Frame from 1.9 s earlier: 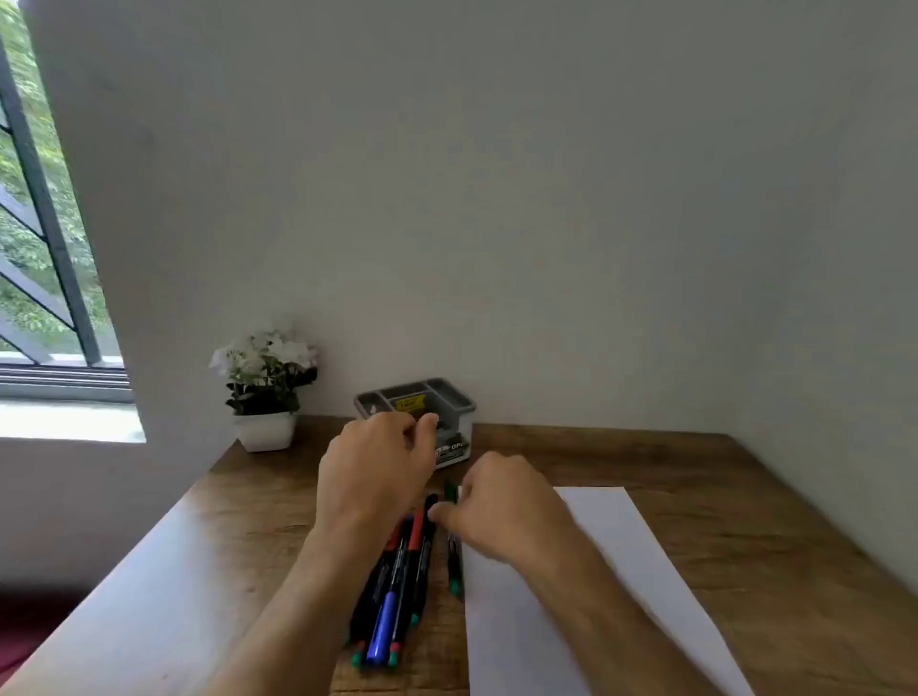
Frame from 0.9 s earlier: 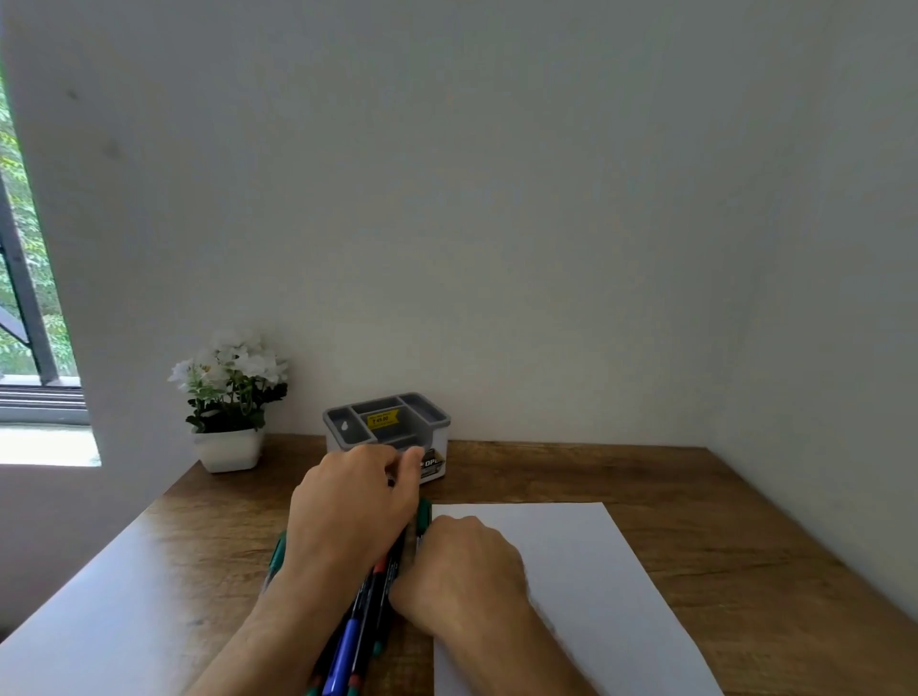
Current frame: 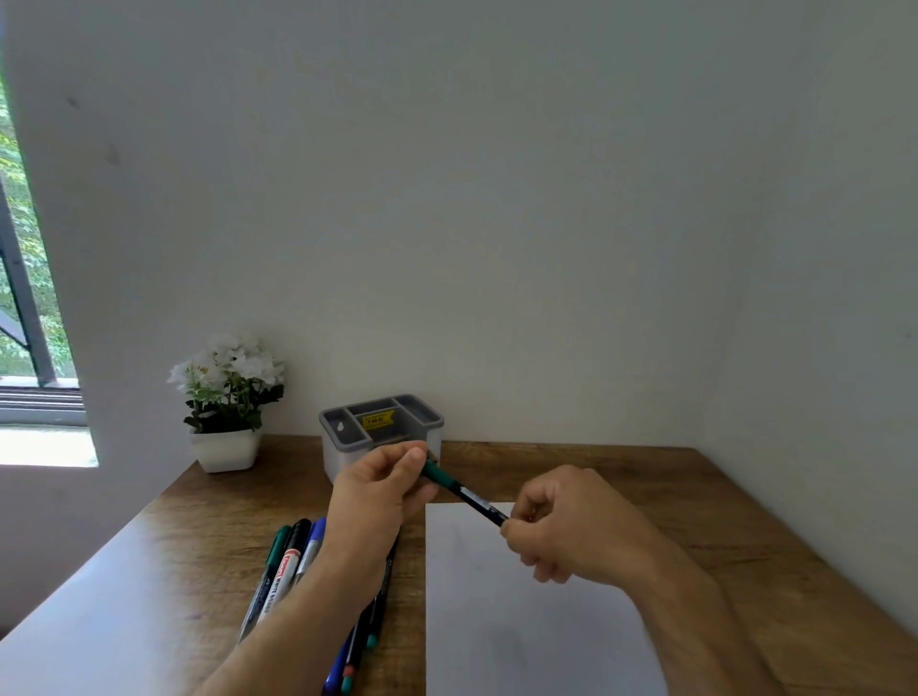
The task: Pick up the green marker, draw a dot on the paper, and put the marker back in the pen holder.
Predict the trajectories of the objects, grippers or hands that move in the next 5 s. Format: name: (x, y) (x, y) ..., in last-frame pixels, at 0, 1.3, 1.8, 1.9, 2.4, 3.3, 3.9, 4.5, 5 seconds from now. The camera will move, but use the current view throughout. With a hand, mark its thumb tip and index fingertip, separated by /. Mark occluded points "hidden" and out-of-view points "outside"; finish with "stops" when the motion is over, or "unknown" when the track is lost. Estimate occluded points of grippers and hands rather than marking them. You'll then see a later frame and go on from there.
green marker: (480, 505) (521, 533) (532, 535) (505, 484) (502, 475) (476, 481) stops
white sheet of paper: (545, 610) (546, 646) (561, 661) (558, 646) stops
left hand: (417, 455)/(424, 447) (421, 476)/(449, 477) (471, 595)/(442, 529) (469, 578)/(441, 524) (448, 551)/(428, 520) (444, 566)/(429, 514) stops
right hand: (504, 524)/(506, 532) (466, 568)/(496, 526) (483, 538)/(492, 530) (500, 487)/(483, 487) (472, 454)/(455, 478) (439, 501)/(446, 506) stops

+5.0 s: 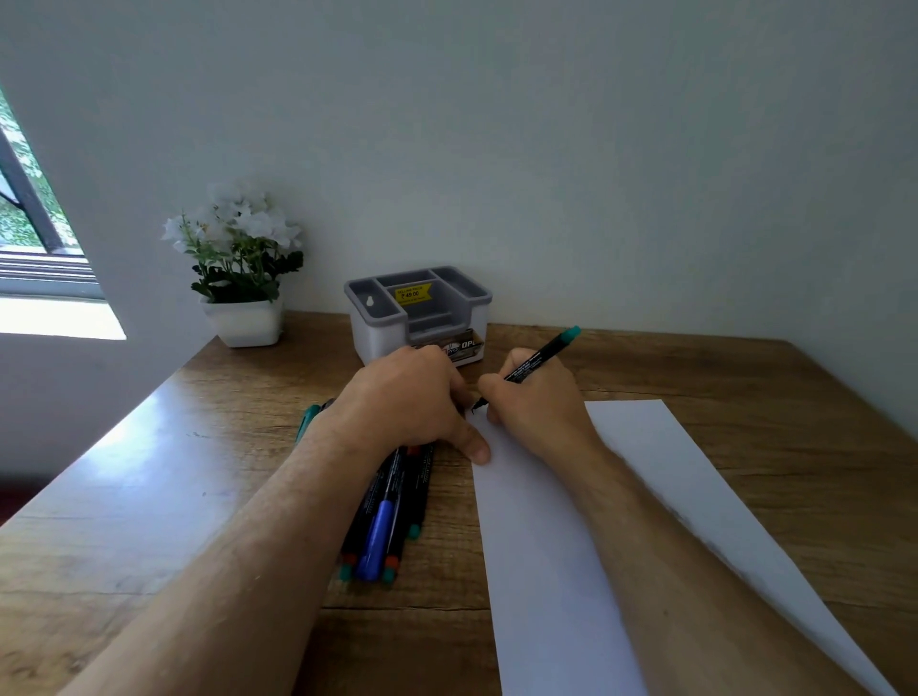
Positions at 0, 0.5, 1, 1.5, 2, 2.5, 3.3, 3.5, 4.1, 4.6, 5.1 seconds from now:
green marker: (528, 366) (529, 368) (538, 367) (626, 355) (600, 343) (544, 341) (504, 344) (501, 340) (497, 334) (527, 328) (520, 324)
green marker cap: hidden hidden hidden (447, 350) (461, 310) (467, 325) (455, 319) (453, 312) (467, 290) (502, 282) (492, 275)
grey and white pen holder: (419, 319) (419, 319) (419, 319) (419, 319) (419, 319) (419, 319) (419, 319) (419, 319) (419, 319) (443, 320) (472, 327)
left hand: (495, 455)/(477, 400) (493, 455)/(477, 402) (496, 454)/(476, 398) (454, 360)/(495, 315) (444, 293)/(461, 284) (451, 304)/(473, 301) (447, 300)/(428, 294) (444, 296)/(429, 288) (462, 292)/(446, 255) (426, 312)/(416, 283) (460, 289)/(451, 259)
right hand: (487, 387)/(496, 394) (485, 389)/(497, 396) (495, 381)/(507, 390) (561, 340)/(567, 340) (579, 324)/(563, 321) (549, 325)/(522, 326) (523, 351)/(513, 331) (510, 346)/(501, 330) (510, 346)/(495, 337) (536, 338)/(530, 321) (530, 336)/(523, 320)

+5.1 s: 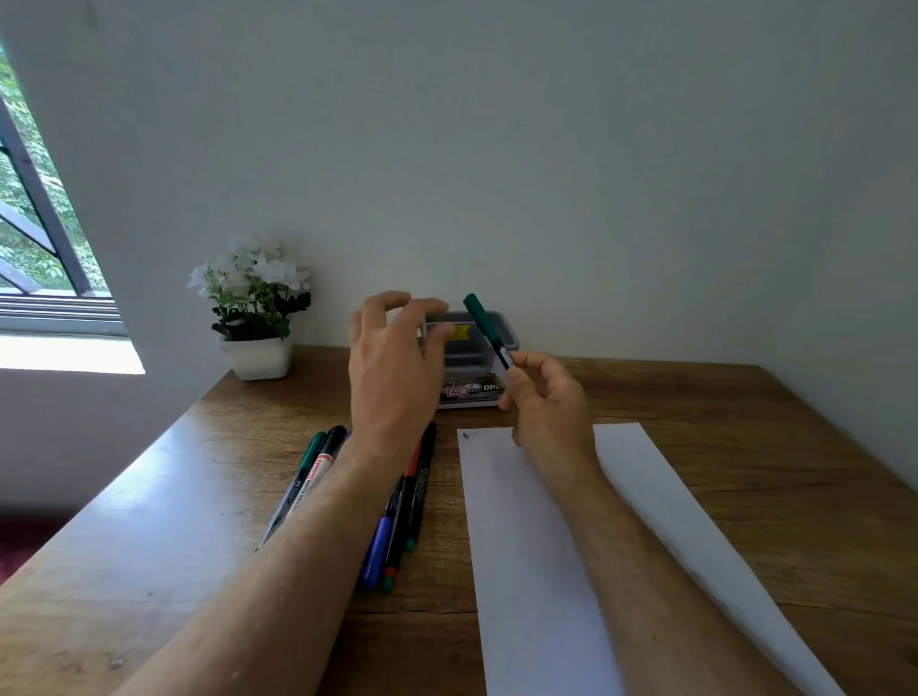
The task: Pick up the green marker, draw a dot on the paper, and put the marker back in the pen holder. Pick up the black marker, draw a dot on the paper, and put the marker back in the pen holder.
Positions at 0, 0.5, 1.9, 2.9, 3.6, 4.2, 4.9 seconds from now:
green marker: (503, 356) (463, 317) (415, 313) stops
black marker: (420, 485) (420, 485) (420, 485) (420, 485) (486, 418) (486, 355) (551, 384)
green marker cap: (478, 313) (450, 268) (416, 285) stops
black marker cap: (429, 438) (429, 438) (429, 438) hidden (468, 351) (466, 328) (470, 336)
left hand: (450, 327)/(442, 299) (459, 265)/(442, 240) (422, 268)/(394, 274) (452, 420)/(421, 405) (463, 317)/(476, 347) (449, 324)/(483, 325) (453, 326)/(460, 322)
right hand: (513, 366)/(506, 352) (510, 361)/(503, 350) (522, 349)/(504, 366) (465, 395)/(473, 413) (491, 358)/(481, 401) (484, 353)/(469, 357) (521, 370)/(512, 380)

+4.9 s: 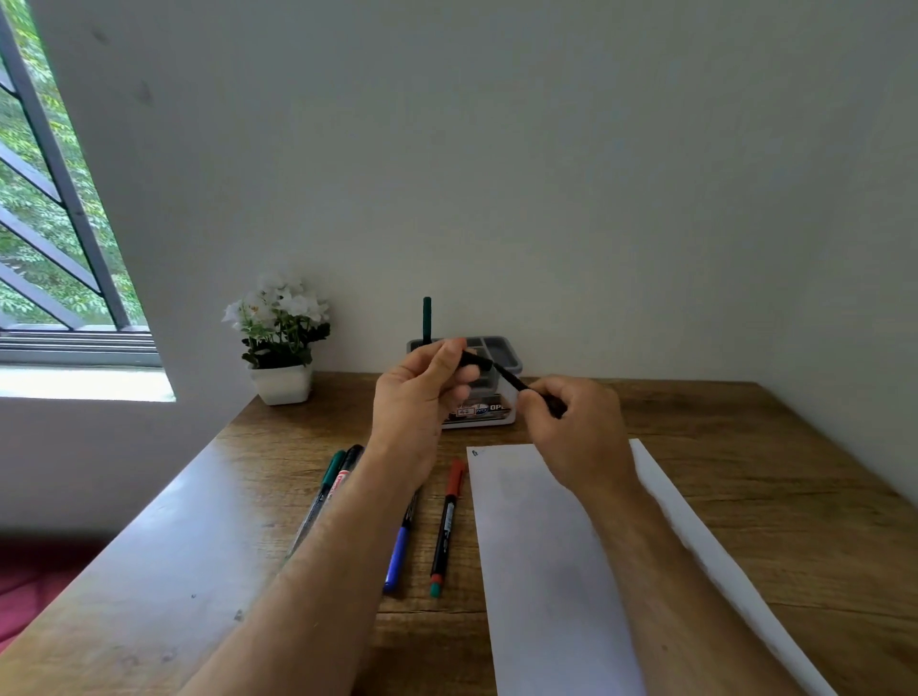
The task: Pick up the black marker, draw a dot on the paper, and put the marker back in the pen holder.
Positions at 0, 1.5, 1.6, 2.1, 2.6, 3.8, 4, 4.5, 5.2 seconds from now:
black marker: (545, 400) (531, 410) (530, 414) (526, 412) (525, 413) (566, 401) (585, 400) (566, 399) (540, 395)
black marker cap: (475, 360) hidden hidden hidden hidden (477, 392) (454, 378) (474, 387) (486, 394)
left hand: (460, 351)/(466, 348) (494, 471)/(469, 437) (494, 470)/(468, 434) (494, 470)/(468, 433) (494, 469)/(469, 434) (465, 393)/(486, 393) (442, 378)/(460, 379) (455, 383)/(476, 383) (478, 384)/(481, 381)
right hand: (522, 390)/(515, 399) (501, 423)/(504, 423) (502, 421)/(509, 427) (502, 421)/(513, 431) (502, 420)/(512, 431) (533, 397)/(537, 409) (545, 383)/(544, 395) (518, 382)/(515, 390) (510, 385)/(508, 381)

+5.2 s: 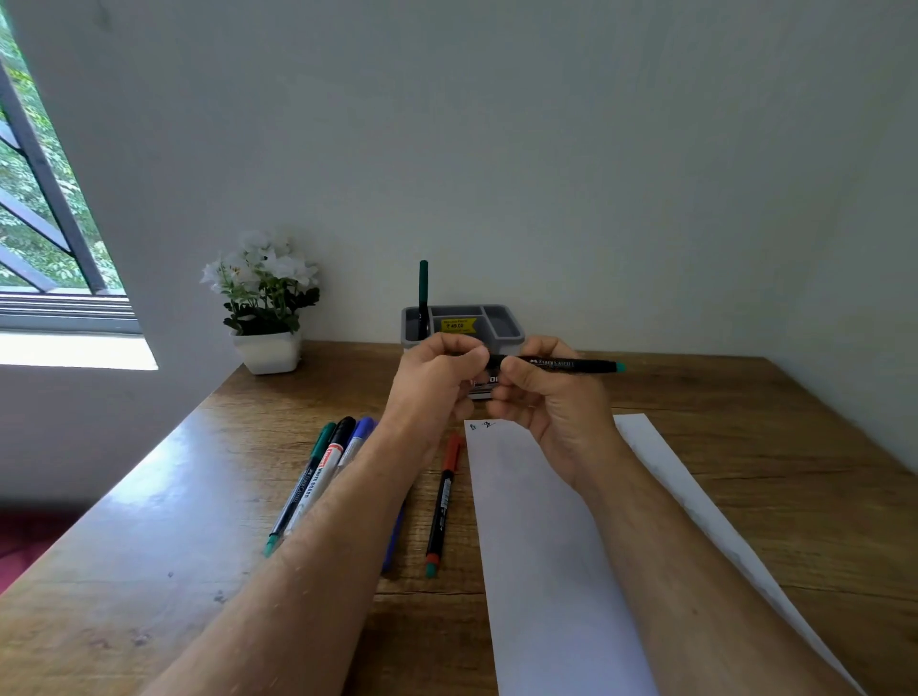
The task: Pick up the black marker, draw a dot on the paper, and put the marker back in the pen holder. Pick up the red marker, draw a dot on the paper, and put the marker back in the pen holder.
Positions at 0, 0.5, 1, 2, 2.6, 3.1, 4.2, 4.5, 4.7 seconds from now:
black marker: (548, 364) (511, 363) (500, 363) (497, 279) (503, 304) stops
red marker: (442, 505) (442, 505) (442, 505) (442, 505) (442, 505) (442, 505) (472, 470) (479, 452) (485, 452)
black marker cap: (488, 363) (460, 340) (457, 330) (498, 262) (505, 282) stops
red marker cap: (452, 453) (452, 453) (452, 453) (452, 453) (452, 453) (452, 453) (469, 412) (464, 394) (466, 393)
left hand: (478, 353)/(482, 350) (449, 330)/(454, 316) (482, 345)/(458, 305) (515, 291)/(485, 274) (504, 280)/(483, 273) (474, 415)/(448, 386) (478, 371)/(468, 383) (461, 359)/(460, 367) (462, 361)/(460, 366)
right hand: (514, 354)/(512, 349) (519, 372)/(521, 369) (519, 370)/(514, 386) (557, 342)/(527, 364) (548, 343)/(525, 375) (503, 359)/(510, 405) (512, 428)/(513, 423) (509, 433)/(512, 427) (509, 436)/(508, 431)

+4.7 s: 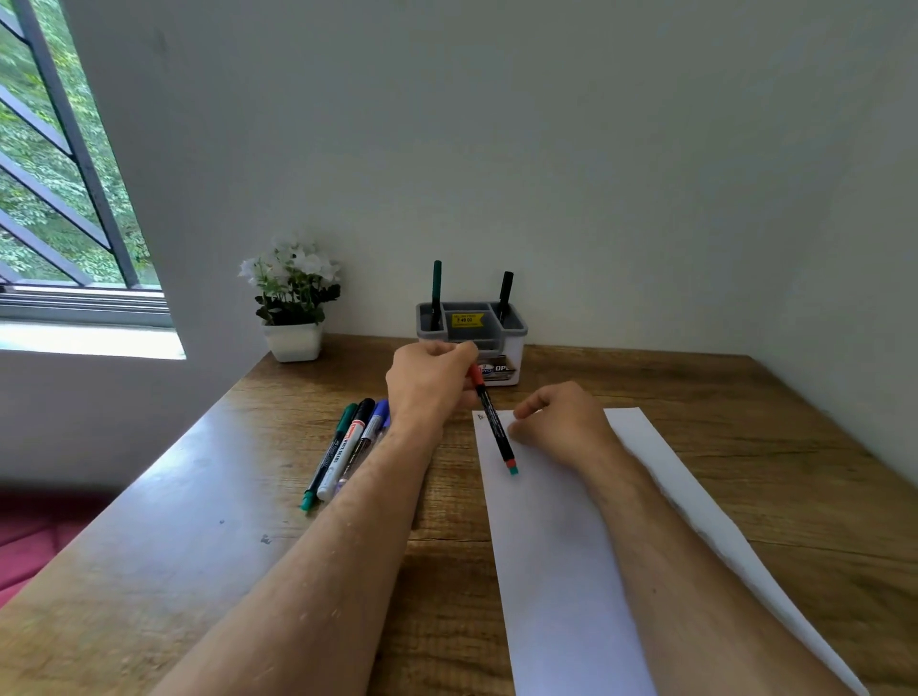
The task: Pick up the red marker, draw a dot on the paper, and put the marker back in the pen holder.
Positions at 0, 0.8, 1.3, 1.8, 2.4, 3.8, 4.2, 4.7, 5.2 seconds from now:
red marker: (493, 419) (532, 377) (530, 372) (558, 351) (573, 359) (544, 373) stops
red marker cap: (476, 375) (498, 360) (498, 354) (478, 317) (467, 344) (492, 395) stops
left hand: (472, 348)/(470, 353) (491, 335)/(489, 342) (488, 332)/(489, 341) (466, 330)/(468, 322) (455, 323)/(483, 344) (486, 411)/(483, 390) stops
right hand: (513, 417)/(511, 412) (501, 362)/(498, 357) (496, 356)/(503, 375) (549, 351)/(534, 344) (536, 359)/(537, 347) (516, 388)/(522, 399) (514, 389)/(525, 400) stops

